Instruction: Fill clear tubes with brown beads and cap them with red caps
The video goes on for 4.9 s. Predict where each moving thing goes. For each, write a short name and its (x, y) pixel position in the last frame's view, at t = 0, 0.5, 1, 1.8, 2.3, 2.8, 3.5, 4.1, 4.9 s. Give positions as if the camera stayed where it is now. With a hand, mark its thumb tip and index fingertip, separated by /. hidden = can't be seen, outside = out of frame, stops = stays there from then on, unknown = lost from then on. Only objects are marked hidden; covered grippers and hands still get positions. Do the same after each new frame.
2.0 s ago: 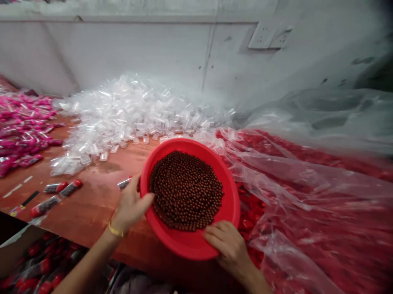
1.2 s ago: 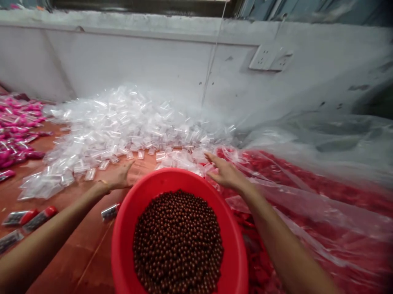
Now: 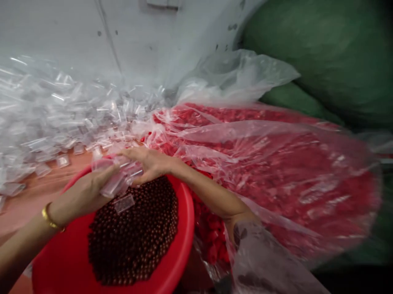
handful of clear tubes: (120, 176) (122, 199) stops
clear tube: hidden hidden hidden (142, 234) (158, 201) (152, 195) (148, 202) (152, 205) (160, 221)
red cap: hidden hidden hidden hidden hidden (200, 185) (162, 185) (158, 192) (170, 215)
left hand: (116, 184)/(125, 161) (106, 220)/(114, 204) (116, 234)/(114, 239) (136, 257)/(137, 257) (160, 206)/(156, 210) (159, 215)/(154, 198) (147, 226)/(152, 208) (157, 235)/(154, 219) (156, 253)/(153, 253)
right hand: (132, 184)/(112, 156) (216, 217)/(206, 208) (203, 193)/(200, 187) (192, 201)/(194, 197) (195, 193)/(193, 187) (196, 206)/(194, 195) (159, 209)/(155, 193) (156, 215)/(144, 201) (159, 185)/(130, 189)

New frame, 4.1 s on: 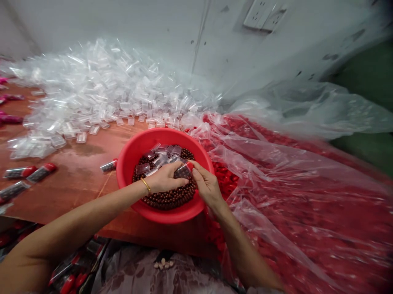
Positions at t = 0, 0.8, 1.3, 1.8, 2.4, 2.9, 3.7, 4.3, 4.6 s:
clear tube: (182, 172) (182, 187) (157, 166) (128, 167) (90, 169) stops
red cap: (190, 167) (192, 187) (165, 163) (91, 162) stops
clear tube: hidden hidden hidden hidden hidden (175, 181) (184, 157) (184, 173) (182, 173)
red cap: hidden hidden hidden hidden (209, 166) (208, 167) (208, 168) (193, 165) (188, 168)
left hand: (189, 182)/(188, 175) (182, 194)/(179, 193) (167, 172)/(161, 170) (111, 159)/(111, 149) (170, 179)/(173, 181) (178, 183)/(173, 186) (188, 163)/(185, 158) (189, 181)/(191, 173) (186, 179)/(183, 178)
right hand: (193, 171)/(186, 160) (206, 152)/(179, 150) (221, 160)/(207, 159) (219, 185)/(220, 184) (211, 168)/(205, 167) (208, 170)/(204, 167) (209, 170)/(206, 169) (195, 169)/(189, 160) (191, 175)/(185, 160)

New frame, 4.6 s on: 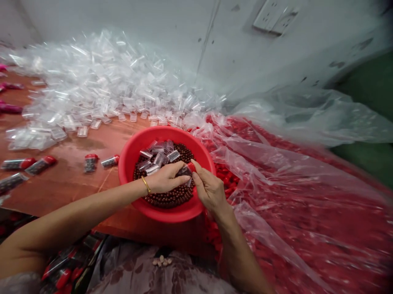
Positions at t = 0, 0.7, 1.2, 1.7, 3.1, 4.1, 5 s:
clear tube: (185, 172) (185, 189) (187, 191) (183, 191) hidden hidden hidden
red cap: (192, 167) (191, 190) (191, 188) (187, 192) hidden (74, 173) (74, 173)
left hand: (189, 178)/(186, 178) (185, 194)/(181, 185) (187, 194)/(183, 187) (184, 194)/(180, 189) (177, 192)/(175, 191) unknown
right hand: (194, 175)/(189, 159) (196, 156)/(179, 148) (206, 156)/(176, 156) (200, 155)/(184, 144) (187, 163)/(173, 157) (213, 190)/(211, 187) (214, 201)/(211, 194)

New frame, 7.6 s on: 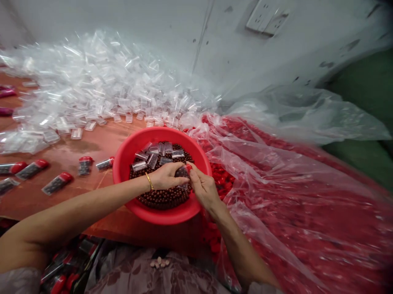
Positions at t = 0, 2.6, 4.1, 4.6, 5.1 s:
clear tube: (182, 172) hidden (78, 188) stops
red cap: (189, 169) (88, 179) stops
red cap: hidden hidden (223, 172) (210, 167) (199, 162)
left hand: (189, 180)/(187, 175) (175, 180)/(184, 181) (187, 171)/(187, 162) (187, 170)/(186, 163) (191, 176)/(187, 170)
right hand: (191, 172)/(183, 162) (210, 191)/(210, 188) (220, 180)/(217, 181) unknown

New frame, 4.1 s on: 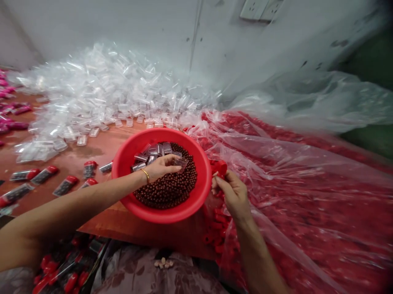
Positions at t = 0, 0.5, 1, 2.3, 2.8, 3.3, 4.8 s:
clear tube: (181, 163) (177, 162) (180, 167) (180, 188) (123, 174) hidden hidden
red cap: (220, 169) (208, 164) (197, 160) (188, 188) (130, 171) (76, 183) (76, 183)
left hand: (182, 169)/(183, 161) (180, 168)/(181, 162) (183, 173)/(181, 169) (186, 197)/(180, 195) (149, 182)/(149, 177) unknown

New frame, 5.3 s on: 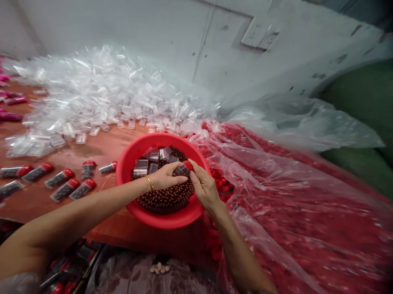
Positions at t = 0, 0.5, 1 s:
clear tube: (181, 171) (183, 175) (181, 192)
red cap: (188, 166) (189, 171) (188, 192)
left hand: (190, 180)/(187, 173) (191, 187)/(187, 182) (176, 197)/(178, 196)
right hand: (191, 173)/(186, 159) (208, 159)/(193, 160) (185, 165)/(171, 155)

